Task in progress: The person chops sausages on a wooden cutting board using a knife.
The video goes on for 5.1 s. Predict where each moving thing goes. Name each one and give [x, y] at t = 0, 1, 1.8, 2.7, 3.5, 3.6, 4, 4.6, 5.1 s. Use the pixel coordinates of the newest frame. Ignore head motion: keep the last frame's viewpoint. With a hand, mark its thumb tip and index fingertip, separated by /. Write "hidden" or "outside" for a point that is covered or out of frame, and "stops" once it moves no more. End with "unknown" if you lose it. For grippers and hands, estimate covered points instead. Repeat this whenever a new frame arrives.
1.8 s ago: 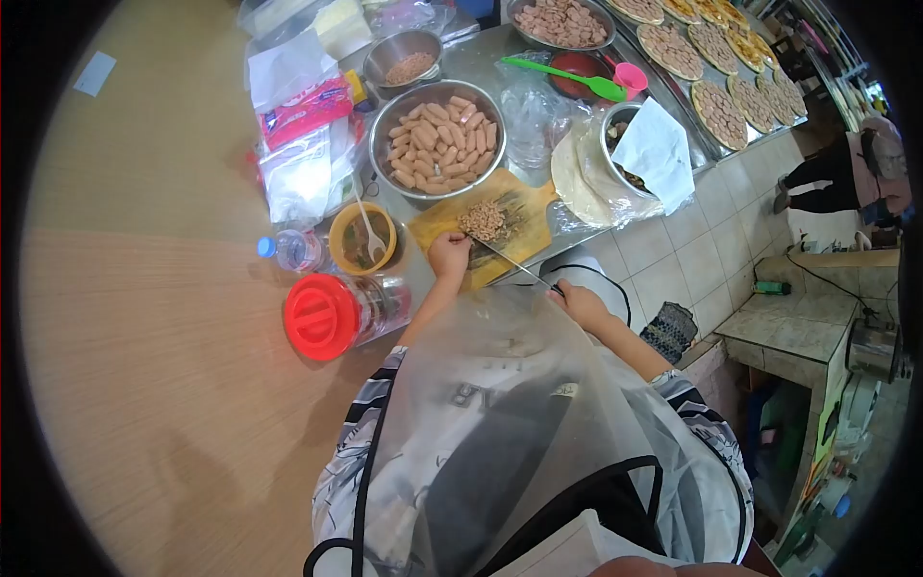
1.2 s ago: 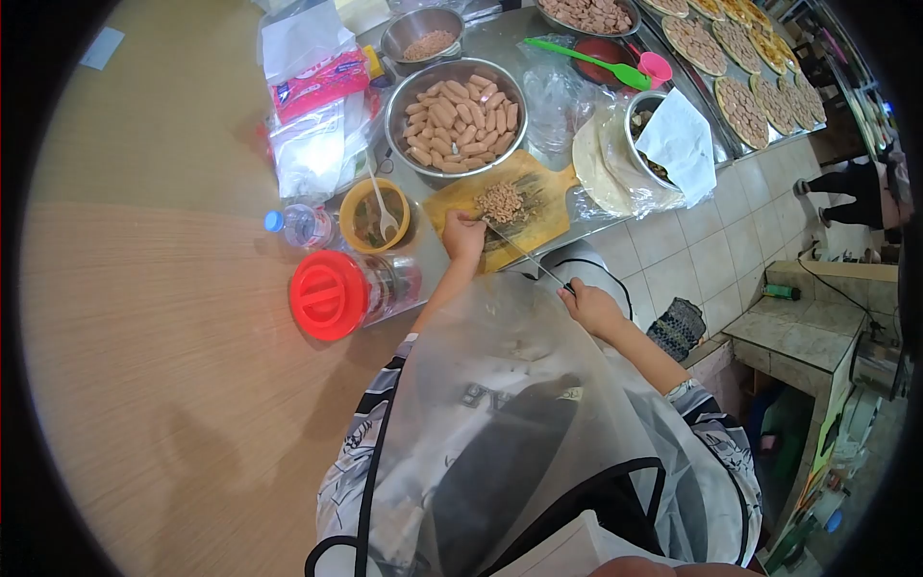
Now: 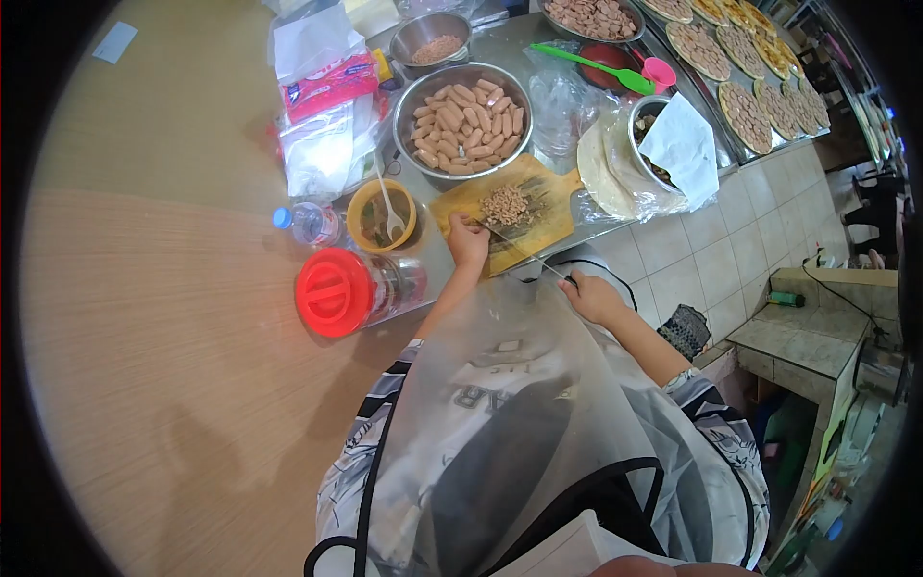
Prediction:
kitchen knife: [534, 257] [548, 239] [538, 253] [551, 245] [531, 250] [528, 247] [521, 241] [541, 259] [540, 257]
pile of diced sausage: [505, 205] [523, 199] stops
left hand: [483, 229]/[466, 216] [489, 229]/[479, 215] [471, 164]/[473, 154] [494, 215]/[487, 208] [493, 217]/[482, 215] [494, 218]/[481, 217] [495, 224]/[488, 222] stops
right hand: [562, 283]/[573, 283] [572, 267]/[575, 285] [570, 282]/[579, 286] [572, 271]/[576, 277] [551, 278]/[564, 284] [546, 271]/[558, 279] [544, 268]/[557, 273] [566, 289]/[576, 294] [561, 283]/[574, 287]

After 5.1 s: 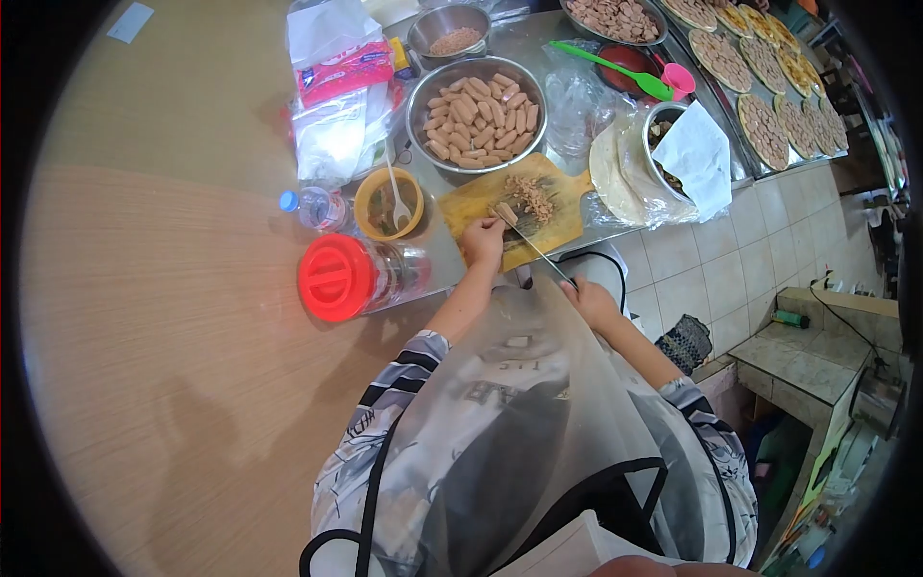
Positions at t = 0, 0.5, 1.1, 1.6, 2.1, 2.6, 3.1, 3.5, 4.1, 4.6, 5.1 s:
kitchen knife: [545, 257] [551, 262] [544, 256] [530, 243] [528, 244] [545, 252] [526, 246] [515, 236] [522, 246] [546, 263] [576, 283]
left hand: [499, 223]/[495, 225] [499, 223]/[496, 225] [497, 224]/[495, 227] [499, 224]/[496, 227] [495, 224]/[491, 226] [492, 224]/[483, 220] [491, 224]/[485, 220] [491, 225]/[486, 221] [490, 225]/[487, 222] [490, 224]/[488, 221] [511, 212]/[498, 205]
right hand: [564, 284]/[577, 289] [573, 289]/[583, 296] [571, 284]/[582, 293] [553, 270]/[564, 276] [551, 272]/[564, 274] [571, 281]/[583, 289] [553, 274]/[567, 275] [539, 263]/[554, 262] [549, 276]/[561, 279] [572, 290]/[585, 297] [594, 301]/[608, 303]

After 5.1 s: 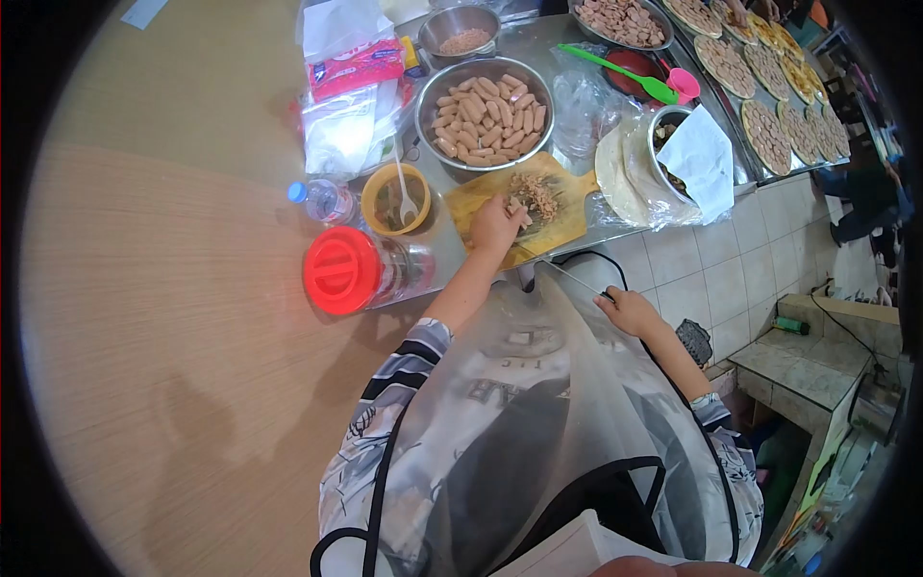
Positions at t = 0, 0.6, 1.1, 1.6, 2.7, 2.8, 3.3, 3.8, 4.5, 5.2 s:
kitchen knife: [580, 281] [539, 263] [540, 261] [530, 251] [532, 258] [526, 253] [538, 262] [528, 241] [544, 273] [537, 249]
small pink sausage: [518, 215] [499, 215] [505, 216] [503, 216] [501, 219] [501, 219] [501, 219] [503, 218] [518, 204] [506, 214]
left hand: [517, 210]/[504, 203] [484, 203]/[483, 203] [491, 228]/[484, 225] [491, 227]/[490, 228] [489, 230]/[490, 232] [489, 231]/[490, 232] [489, 229]/[490, 231] [480, 224]/[482, 223] [532, 213]/[520, 206] [499, 233]/[498, 228]
right hand: [598, 300]/[611, 302] [560, 290]/[572, 293] [564, 287]/[578, 291] [553, 279]/[566, 280] [559, 287]/[573, 289] [552, 282]/[567, 283] [557, 287]/[571, 291] [558, 265]/[564, 276] [557, 290]/[567, 295] [558, 272]/[568, 281]

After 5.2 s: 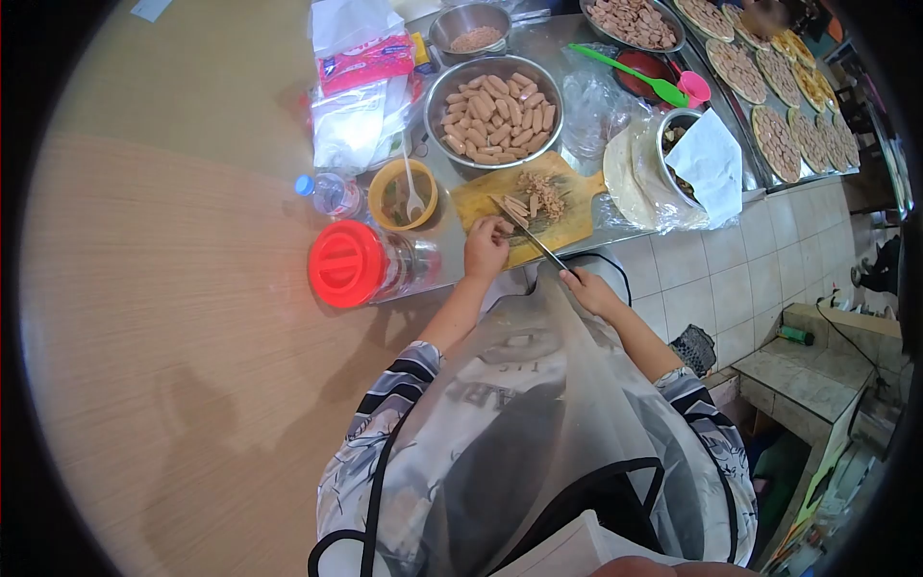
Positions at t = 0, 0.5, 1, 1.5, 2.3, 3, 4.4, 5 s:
kitchen knife: [542, 248] [545, 255] [538, 258] [536, 237] [551, 266] [538, 247] [523, 249] [540, 253]
small pink sausage: [512, 212] [511, 213] [510, 213] [512, 213] [531, 196] [513, 210] stops
left hand: [505, 231]/[504, 226] [496, 225]/[498, 230] [496, 225]/[499, 229] [485, 212]/[483, 209] [539, 206]/[535, 194] [495, 225]/[485, 215] [491, 226]/[491, 224] [491, 224]/[490, 224]
right hand: [563, 272]/[572, 281] [568, 285]/[584, 288] [558, 283]/[572, 289] [562, 263]/[567, 270] [563, 284]/[573, 290] [562, 275]/[570, 280] [544, 275]/[560, 279] [568, 273]/[577, 295]

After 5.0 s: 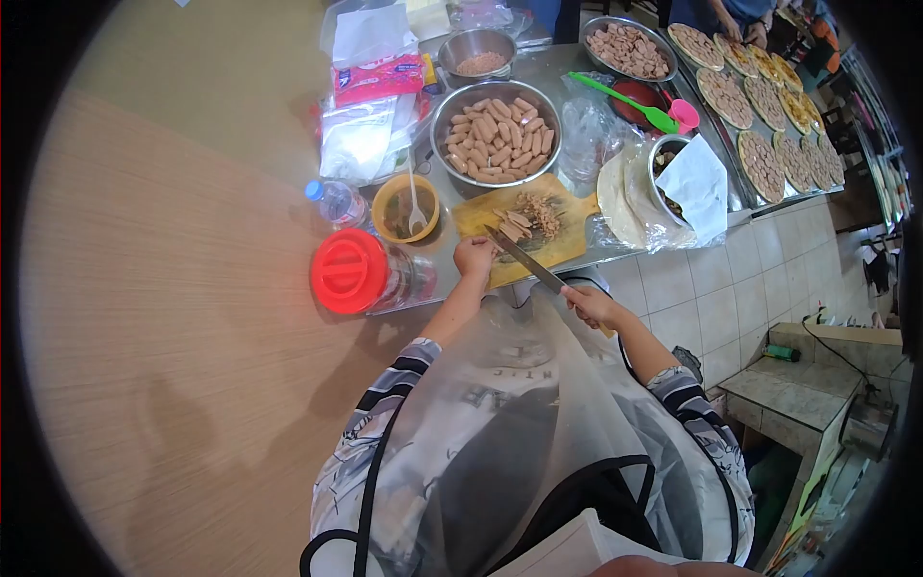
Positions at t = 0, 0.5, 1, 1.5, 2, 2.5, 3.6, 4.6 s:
kitchen knife: [537, 268] [563, 241] [583, 243] [578, 238] [573, 250] [557, 261] hidden [548, 252]
left hand: [489, 241]/[488, 241] [521, 221]/[499, 207] [516, 236]/[525, 207] [509, 247]/[526, 228] [513, 243]/[512, 227] [506, 253]/[492, 224] [496, 246]/[495, 238] [518, 235]/[517, 223]
right hand: [564, 288]/[571, 309] [588, 270]/[588, 283] [604, 279]/[602, 297] [601, 273]/[603, 292] [594, 286]/[595, 302] [573, 291]/[581, 304] unknown

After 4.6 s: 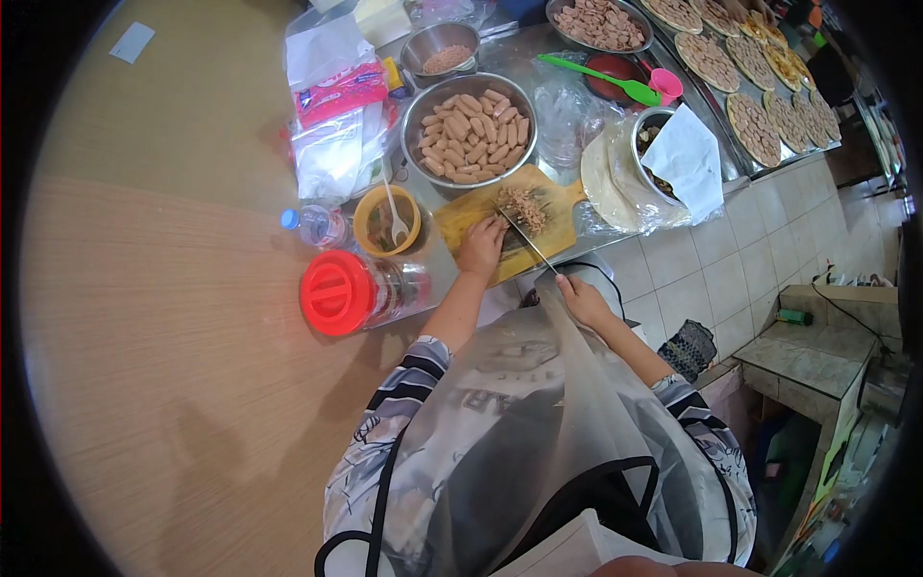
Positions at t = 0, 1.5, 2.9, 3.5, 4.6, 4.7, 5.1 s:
kitchen knife: [535, 248] [535, 255] [532, 257] [523, 249] stops
small pink sausage: [500, 221] [501, 221] [496, 225] [494, 227] [490, 230] stops
left hand: [502, 233]/[500, 221] [503, 229]/[503, 229] [497, 234]/[498, 232] [497, 238]/[499, 236] [495, 239]/[496, 237] stops
right hand: [559, 279]/[568, 290] [559, 282]/[570, 289] [554, 281]/[566, 288] [549, 279]/[561, 285] [545, 277]/[558, 284] [542, 269]/[553, 276] [543, 280]/[556, 285]

